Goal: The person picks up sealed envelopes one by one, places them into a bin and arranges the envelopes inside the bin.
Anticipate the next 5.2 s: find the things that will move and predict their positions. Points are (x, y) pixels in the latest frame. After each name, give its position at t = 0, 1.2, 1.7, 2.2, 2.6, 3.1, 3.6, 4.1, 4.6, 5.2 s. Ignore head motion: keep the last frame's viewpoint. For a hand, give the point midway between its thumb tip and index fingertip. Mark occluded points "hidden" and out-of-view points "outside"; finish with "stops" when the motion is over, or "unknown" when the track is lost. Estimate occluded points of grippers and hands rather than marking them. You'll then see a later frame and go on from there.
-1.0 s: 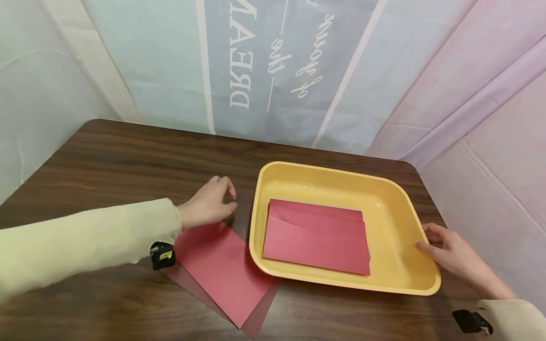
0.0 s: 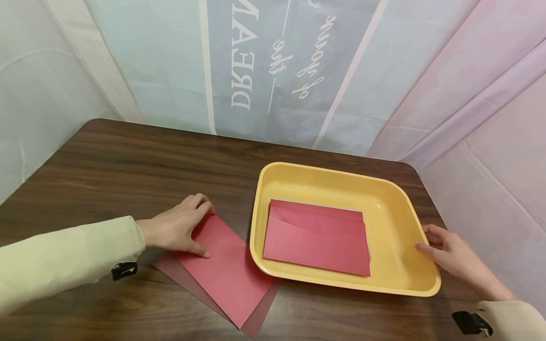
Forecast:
plain red envelope: (219, 265) (211, 259) (201, 228) (204, 222) (204, 222) (204, 221) (203, 220) (203, 219) (203, 213) (204, 207)
left hand: (215, 238) (198, 239) (186, 220) (187, 216) (181, 212) (178, 218) (175, 217) (173, 207) (167, 194) (163, 182)

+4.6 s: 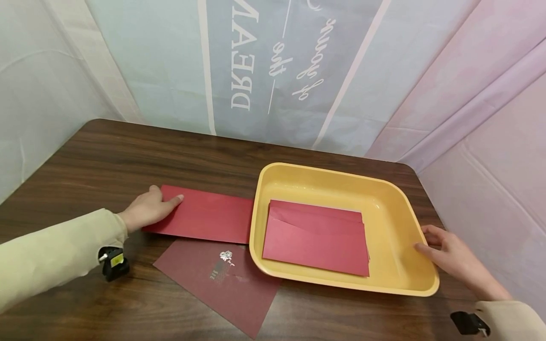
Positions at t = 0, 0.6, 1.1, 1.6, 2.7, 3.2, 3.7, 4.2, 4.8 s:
plain red envelope: (204, 214) (204, 209) (194, 189) (199, 173) (263, 213) (286, 220) (307, 228) (321, 235) (318, 236)
left hand: (168, 196) (164, 183) (145, 166) (149, 154) (225, 184) (248, 192) (272, 197) (289, 208) (284, 209)

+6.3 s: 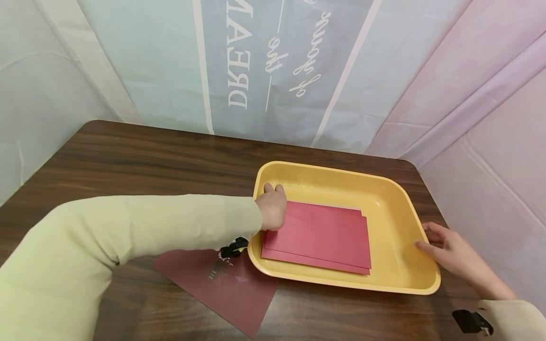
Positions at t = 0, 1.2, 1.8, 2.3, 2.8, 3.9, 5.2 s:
maroon envelope with silver emblem: (222, 274) (222, 274) (222, 274) (222, 274) (220, 273) (193, 256) (198, 230)
left hand: (283, 207) (258, 190) (226, 221) (219, 236) (215, 247) (180, 239) (174, 225)

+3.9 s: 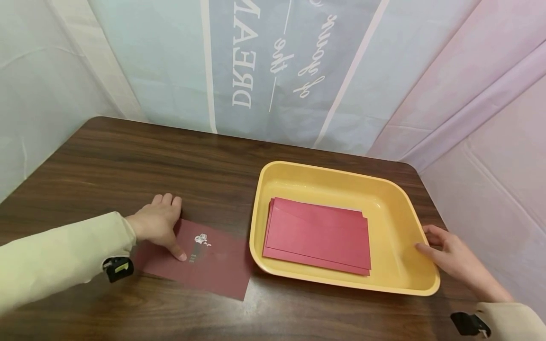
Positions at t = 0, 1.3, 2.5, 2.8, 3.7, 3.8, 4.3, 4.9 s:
maroon envelope with silver emblem: (196, 254) (201, 228) (198, 229) (198, 228) (197, 217) (195, 213) (189, 198) (191, 183)
left hand: (183, 237) (178, 223) (166, 220) (168, 224) (156, 188) (154, 186) (141, 175) (139, 166)

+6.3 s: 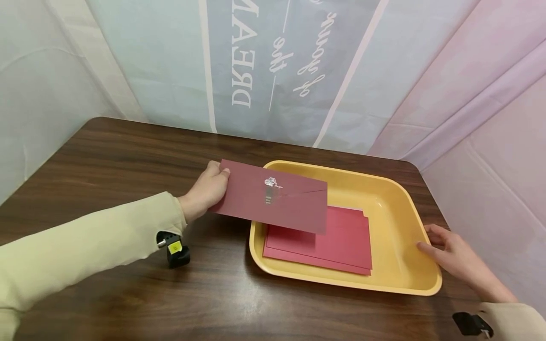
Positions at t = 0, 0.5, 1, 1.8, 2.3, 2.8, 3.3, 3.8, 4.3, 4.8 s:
maroon envelope with silver emblem: (270, 196) (302, 211) (321, 224) (321, 236) stops
left hand: (229, 169) (262, 180) (286, 192) (285, 204) (285, 205) (285, 206) (286, 210) (285, 209) (291, 200) (291, 187)

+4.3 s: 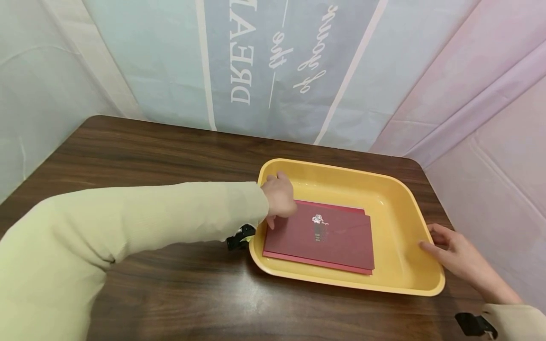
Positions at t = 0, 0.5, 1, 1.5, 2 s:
left hand: (291, 199) (291, 186) (256, 175) (234, 174) (226, 177)

